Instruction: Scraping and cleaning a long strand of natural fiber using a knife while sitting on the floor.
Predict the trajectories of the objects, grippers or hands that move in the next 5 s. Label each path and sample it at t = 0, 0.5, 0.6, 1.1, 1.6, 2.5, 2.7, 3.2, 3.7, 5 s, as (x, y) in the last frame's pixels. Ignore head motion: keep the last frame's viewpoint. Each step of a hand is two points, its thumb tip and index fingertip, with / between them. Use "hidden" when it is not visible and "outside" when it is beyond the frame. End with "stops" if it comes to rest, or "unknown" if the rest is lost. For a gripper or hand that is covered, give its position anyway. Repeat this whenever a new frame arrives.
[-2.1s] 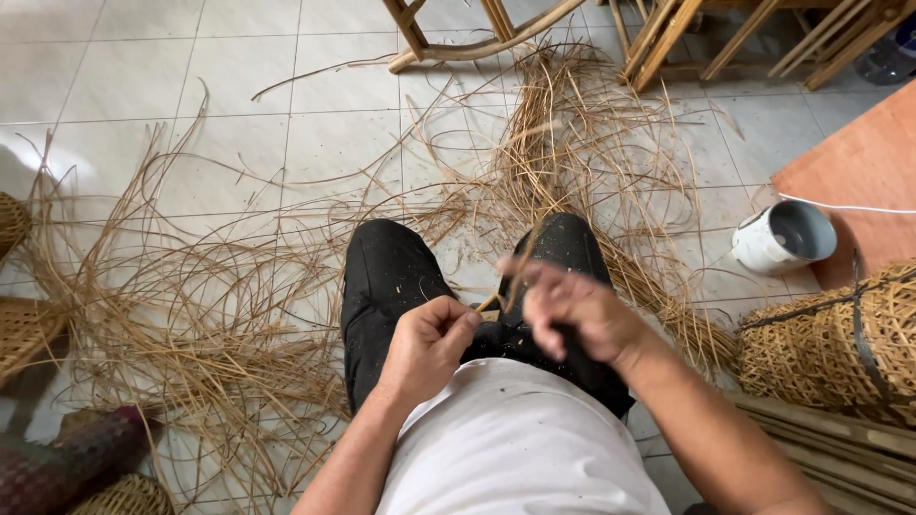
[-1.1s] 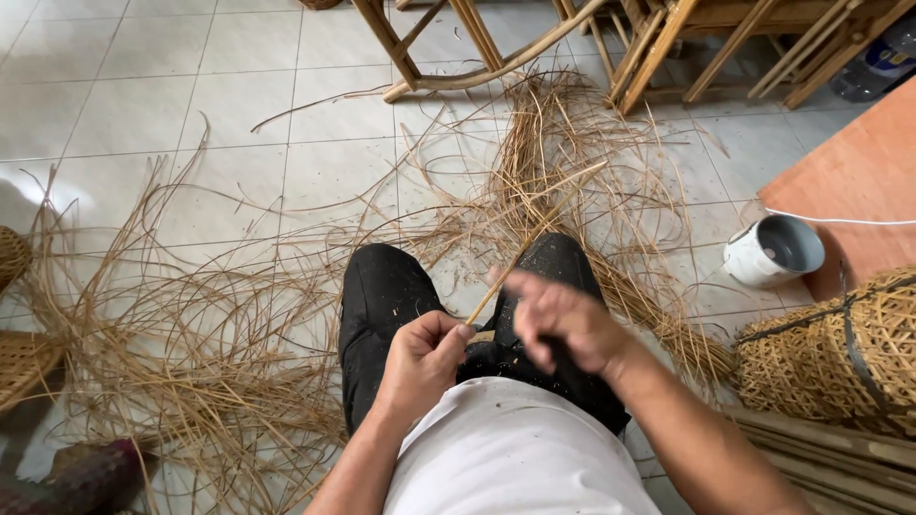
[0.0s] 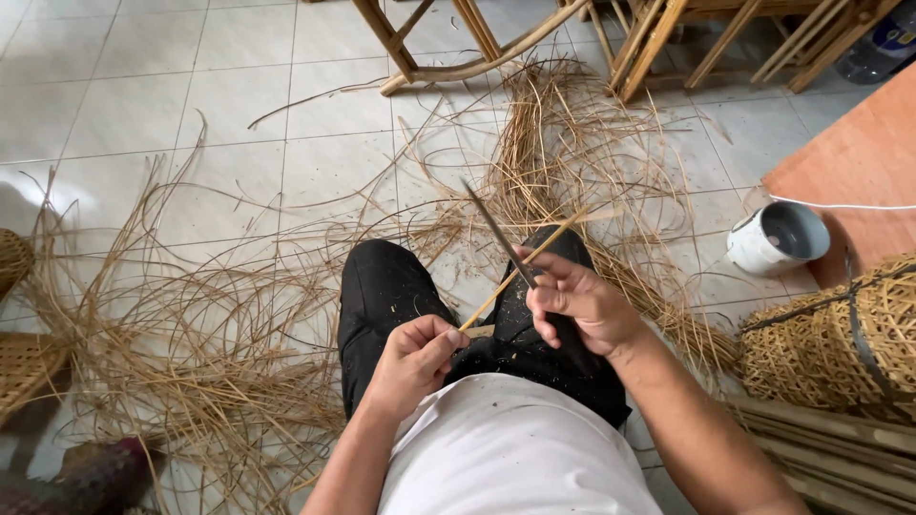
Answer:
knife with black handle: (527, 275) (492, 314) (484, 315) (506, 265) (524, 294) (573, 246) (523, 328) (578, 293) (577, 301) (538, 326)
long rattan strand: (540, 249) (558, 228) (539, 230) (531, 227) (529, 231) (534, 256) (541, 258) (558, 248) (547, 254) (537, 240)
left hand: (455, 336)/(459, 344) (500, 330)/(502, 320) (493, 327)/(496, 327) (481, 328)/(476, 335) (468, 320)/(478, 304) (475, 342)/(489, 324) (474, 336)/(485, 323) (467, 343)/(473, 346) (471, 343)/(473, 353) (466, 341)/(474, 341)
right hand: (538, 293)/(516, 252) (510, 338)/(484, 294) (503, 341)/(478, 294) (513, 289)/(503, 255) (510, 339)/(518, 298) (552, 262)/(553, 270) (521, 323)/(495, 325) (565, 273)/(543, 246) (563, 288)/(538, 249) (528, 321)/(502, 283)

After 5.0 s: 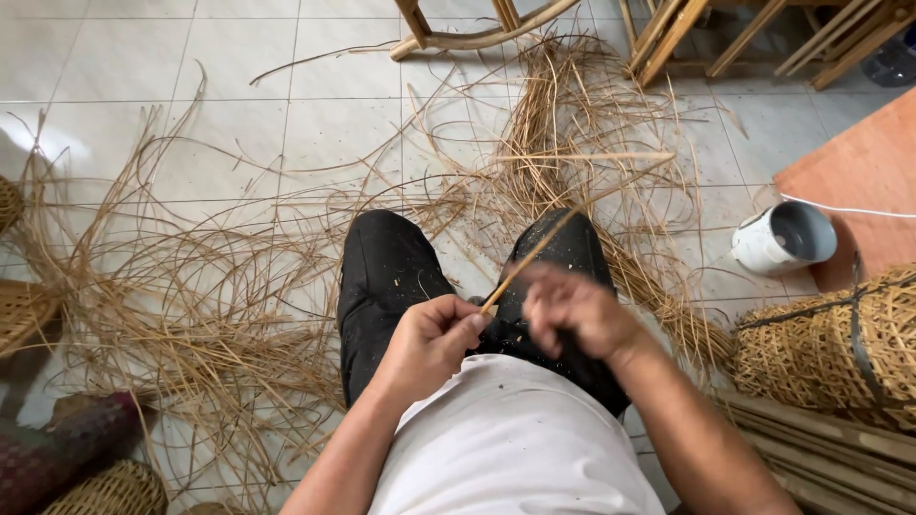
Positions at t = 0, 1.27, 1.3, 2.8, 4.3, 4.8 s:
knife with black handle: (551, 315) (497, 294) (499, 293) (480, 277) (587, 246) (567, 272)
long rattan strand: (558, 226) (562, 203) (563, 202) (535, 203) (548, 200) (564, 194)
left hand: (477, 324)/(484, 325) (481, 305)/(498, 301) (482, 303)/(499, 299) (468, 284)/(467, 287) (473, 301)/(481, 300) (467, 303)/(476, 301)
right hand: (541, 308)/(517, 268) (517, 323)/(487, 259) (516, 323)/(487, 259) (499, 306)/(485, 242) (581, 221)/(566, 178) (551, 265)/(525, 215)

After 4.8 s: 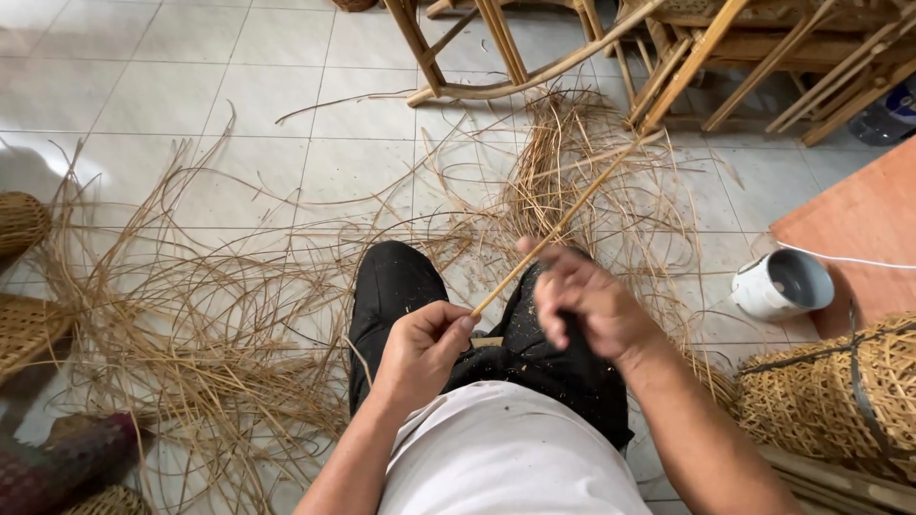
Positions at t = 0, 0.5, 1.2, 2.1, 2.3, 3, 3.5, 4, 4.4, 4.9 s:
knife with black handle: (564, 298) (505, 331) (557, 280) (525, 311) (559, 272) (584, 292) (596, 268) (578, 266) (571, 273) (557, 279)
long rattan strand: (561, 225) (555, 253) (556, 237) (560, 261) (568, 243) (577, 269) (602, 259) (607, 245) (605, 248) (593, 241)
left hand: (468, 325)/(478, 324) (472, 330)/(481, 332) (465, 332)/(476, 332) (465, 341)/(472, 347) (473, 346)/(481, 352) (459, 344)/(470, 350) (503, 328)/(514, 301) (538, 319)/(530, 320) (525, 325)/(519, 327) (515, 301)/(516, 314)
right hand: (549, 291)/(525, 243) (521, 351)/(494, 301) (555, 284)/(537, 236) (532, 331)/(516, 297) (560, 291)/(548, 253) (578, 306)/(552, 272) (562, 286)/(561, 276) (546, 294)/(547, 279) (540, 313)/(538, 294) (530, 316)/(523, 286)

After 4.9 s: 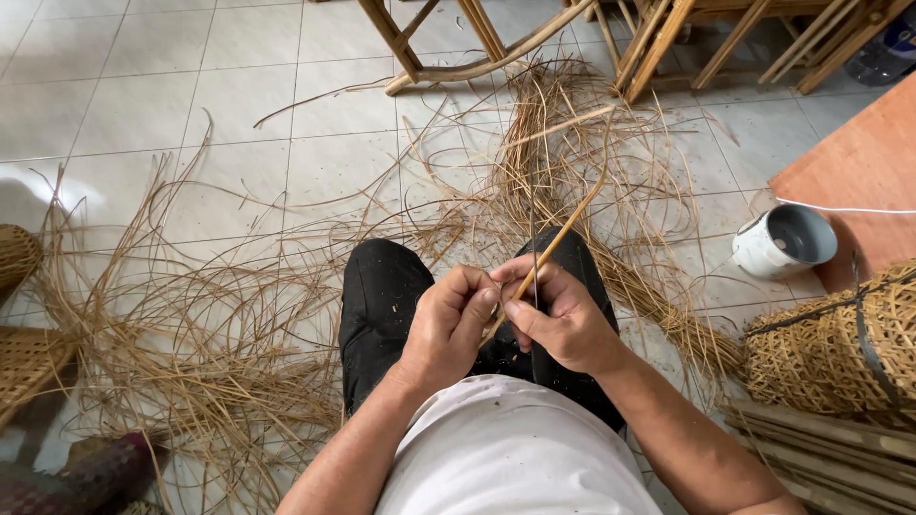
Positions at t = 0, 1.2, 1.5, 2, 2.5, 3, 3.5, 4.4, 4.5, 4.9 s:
knife with black handle: (535, 266) (570, 252) (573, 248) (603, 216) (478, 343) (528, 312) (567, 276) (557, 276) (559, 262) (560, 268)
long rattan strand: (568, 225) (566, 250) (555, 259) (557, 259) (530, 241) (520, 247) (533, 237) stops
right hand: (511, 306)/(501, 277) (540, 287)/(538, 248) (539, 283)/(538, 241) (567, 254)/(563, 211) (498, 372)/(459, 324) (521, 320)/(482, 279) (554, 271)/(526, 227) (546, 267)/(523, 227) (556, 258)/(532, 219) (555, 261)/(533, 225)

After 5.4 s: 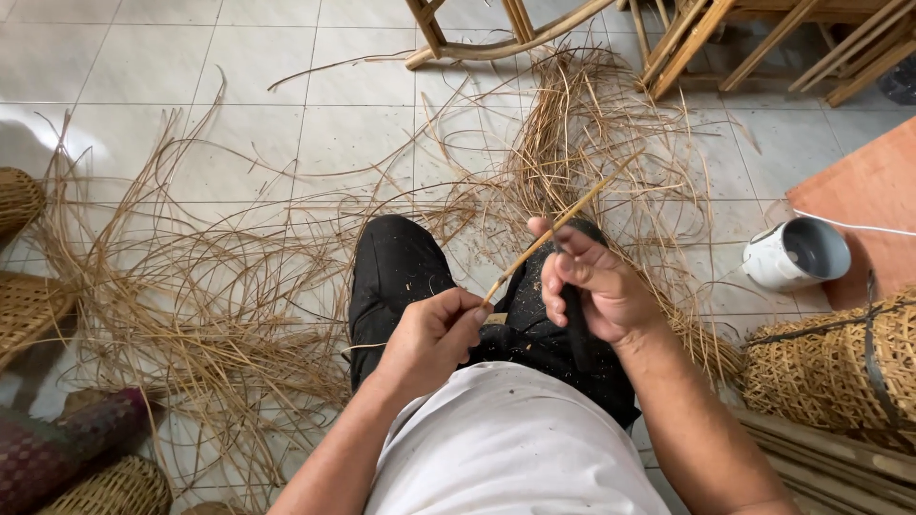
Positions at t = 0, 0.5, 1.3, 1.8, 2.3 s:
knife with black handle: (563, 265) (511, 300) (498, 308) (487, 310) (490, 312)
long rattan strand: (550, 232) (540, 249) (538, 248) (526, 254) (530, 259)
right hand: (559, 260)/(540, 224) (518, 321)/(495, 276) (509, 334)/(493, 272) (500, 339)/(492, 281) (502, 342)/(487, 289)

